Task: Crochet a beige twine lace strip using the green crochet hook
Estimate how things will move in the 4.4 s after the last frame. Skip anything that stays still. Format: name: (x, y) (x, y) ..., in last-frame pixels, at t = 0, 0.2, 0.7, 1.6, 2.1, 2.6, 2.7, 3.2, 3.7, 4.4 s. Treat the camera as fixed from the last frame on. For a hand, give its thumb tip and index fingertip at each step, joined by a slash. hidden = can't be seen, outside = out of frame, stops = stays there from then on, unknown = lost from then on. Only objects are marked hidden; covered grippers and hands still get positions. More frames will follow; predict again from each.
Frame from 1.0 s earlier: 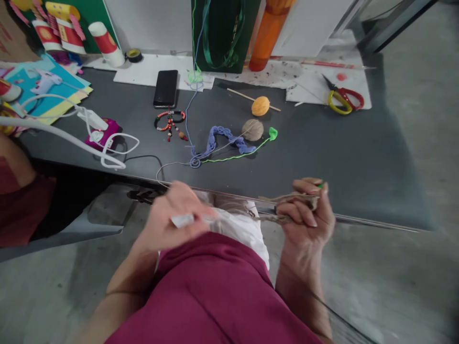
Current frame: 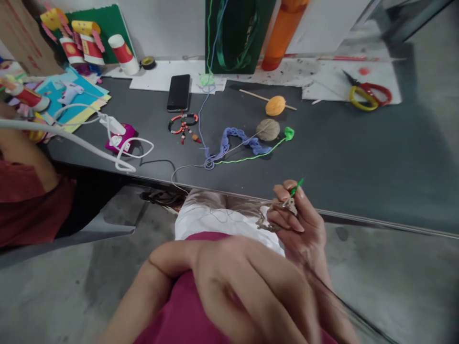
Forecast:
green crochet hook: (296, 188) (295, 189) (296, 193) (278, 195) (279, 193) (288, 195) (288, 195) (288, 197) (285, 197) (279, 194)
beige twine lace strip: (281, 207) (281, 209) (272, 209) (263, 210) (263, 209) (260, 208) (261, 207) (259, 208) (257, 209) (254, 210)
left hand: (271, 249)/(282, 256) (253, 194)/(259, 197) (266, 204)/(254, 210) (226, 179)/(219, 189) (204, 197)/(230, 205) (248, 203)/(241, 165) (238, 198)/(231, 162) (254, 206)/(236, 160) (253, 208)/(229, 162) (253, 206)/(230, 165)
right hand: (291, 186)/(286, 189) (291, 189)/(282, 193) (282, 191)/(276, 193) (270, 193)/(262, 197) (272, 192)/(264, 194) (275, 192)/(267, 195) (276, 192)/(267, 194) (273, 194)/(266, 195) (267, 195)/(265, 195) (263, 192)/(258, 193)

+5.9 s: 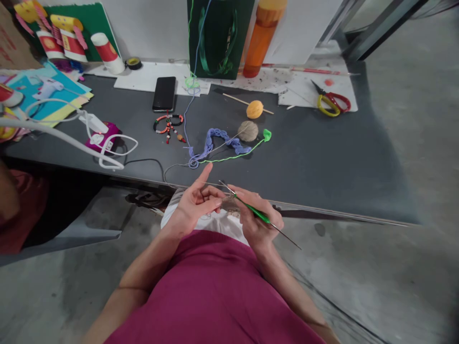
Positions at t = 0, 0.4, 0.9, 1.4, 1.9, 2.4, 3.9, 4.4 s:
green crochet hook: (257, 214) (260, 202) (266, 194) (265, 196) (263, 195) (263, 194) (273, 217) (262, 221)
left hand: (224, 200)/(212, 163) (228, 205)/(218, 164) (225, 203)/(218, 165) (232, 207)/(218, 163) (231, 207)/(216, 163) (229, 207)/(217, 162) (222, 207)/(218, 172) (222, 207)/(217, 173)
right hand: (232, 200)/(233, 198) (243, 196)/(246, 198) (251, 192)/(251, 193) (249, 196)/(249, 195) (249, 192)/(249, 194) (249, 193)/(248, 194) (247, 214)/(243, 210) (236, 213)/(229, 210)

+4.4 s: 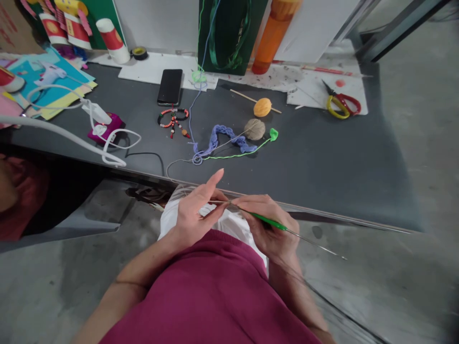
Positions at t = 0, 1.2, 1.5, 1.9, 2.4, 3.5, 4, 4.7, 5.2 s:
green crochet hook: (268, 221) (260, 239) (269, 220) (276, 202) (264, 203) (274, 199) (258, 199) (265, 201) (271, 197)
left hand: (226, 205)/(224, 170) (234, 207)/(217, 161) (232, 204)/(231, 171) (227, 204)/(231, 176) (230, 203)/(228, 173) (228, 203)/(231, 183) (230, 207)/(227, 176) (228, 204)/(225, 170) (228, 207)/(233, 177)
right hand: (240, 211)/(234, 208) (240, 216)/(234, 212) (247, 213)/(245, 205) (258, 201)/(255, 200) (245, 201)/(241, 201) (256, 198)/(252, 198) (243, 199)/(242, 198) (247, 198)/(244, 199) (258, 196)/(254, 198)

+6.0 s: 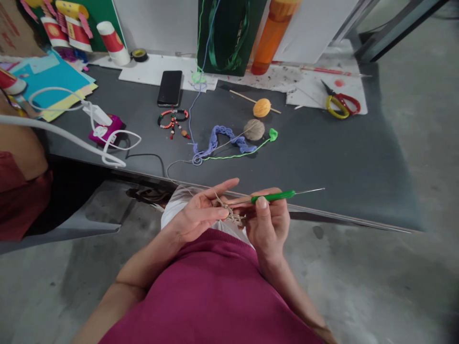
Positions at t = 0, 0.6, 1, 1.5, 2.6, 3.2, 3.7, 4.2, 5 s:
green crochet hook: (273, 197) (258, 192) (260, 196) (263, 199) (259, 207) (257, 200) (260, 207) (268, 193) (267, 205)
beige twine lace strip: (232, 214) (233, 214) (235, 209) (235, 205) (232, 205) (233, 210) (233, 206) (233, 213) (236, 211)
left hand: (231, 213)/(236, 182) (234, 217)/(240, 185) (233, 208)/(231, 176) (230, 204)/(223, 170) (228, 200)/(224, 171) (231, 205)/(227, 174) (229, 201)/(226, 175) (229, 204)/(230, 182) (228, 200)/(222, 175)
right hand: (259, 196)/(252, 198) (251, 192)/(243, 198) (246, 193)/(242, 196) (242, 197)/(240, 196) (240, 202)/(239, 199) (243, 196)/(240, 198) (240, 201)/(236, 200) (254, 192)/(247, 195) (248, 200)/(242, 200)

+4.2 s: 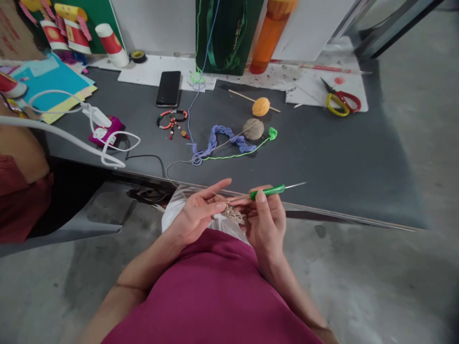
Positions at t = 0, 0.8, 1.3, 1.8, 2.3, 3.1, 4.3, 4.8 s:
green crochet hook: (268, 192) (267, 205) (256, 196) (246, 218) (271, 197) (259, 198) (254, 194) (261, 189)
left hand: (228, 204)/(229, 182) (227, 200)/(221, 175) (232, 206)/(229, 179) (228, 200)/(223, 172) (226, 200)/(226, 179) (230, 202)/(224, 171) (231, 202)/(229, 178) (230, 206)/(227, 177)
right hand: (253, 192)/(247, 195) (247, 200)/(241, 199) (245, 193)/(240, 195) (229, 207)/(227, 203) (257, 193)/(250, 197) (242, 196)/(237, 194) (242, 191)/(238, 193) (248, 187)/(243, 190)

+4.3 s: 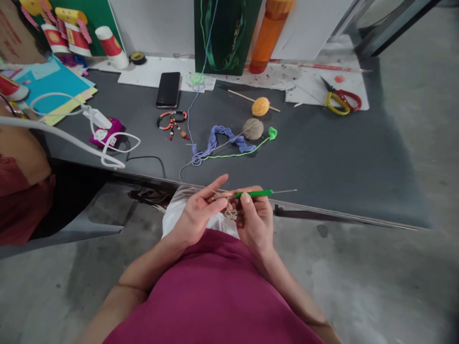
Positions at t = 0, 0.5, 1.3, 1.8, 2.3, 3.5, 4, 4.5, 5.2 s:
green crochet hook: (254, 194) (261, 190) (255, 200) (267, 188) (264, 211) (258, 191) (248, 193) (269, 186) (257, 188)
beige twine lace strip: (232, 210) (236, 206) (233, 202) (239, 207) (233, 209) (226, 208) (224, 203) (244, 208) (236, 212)
left hand: (230, 202)/(229, 179) (230, 206)/(227, 177) (231, 205)/(223, 169) (226, 207)/(224, 176) (223, 206)/(219, 174) (214, 204)/(219, 180) (220, 202)/(220, 174) (171, 175)/(189, 189) (204, 186)/(227, 167)
right hand: (241, 191)/(238, 193) (247, 187)/(243, 190) (238, 194)/(239, 194) (255, 190)/(248, 193) (241, 209)/(232, 207) (242, 191)/(237, 193) (234, 192)/(231, 192) (264, 184)/(257, 188) (256, 184)/(251, 189)

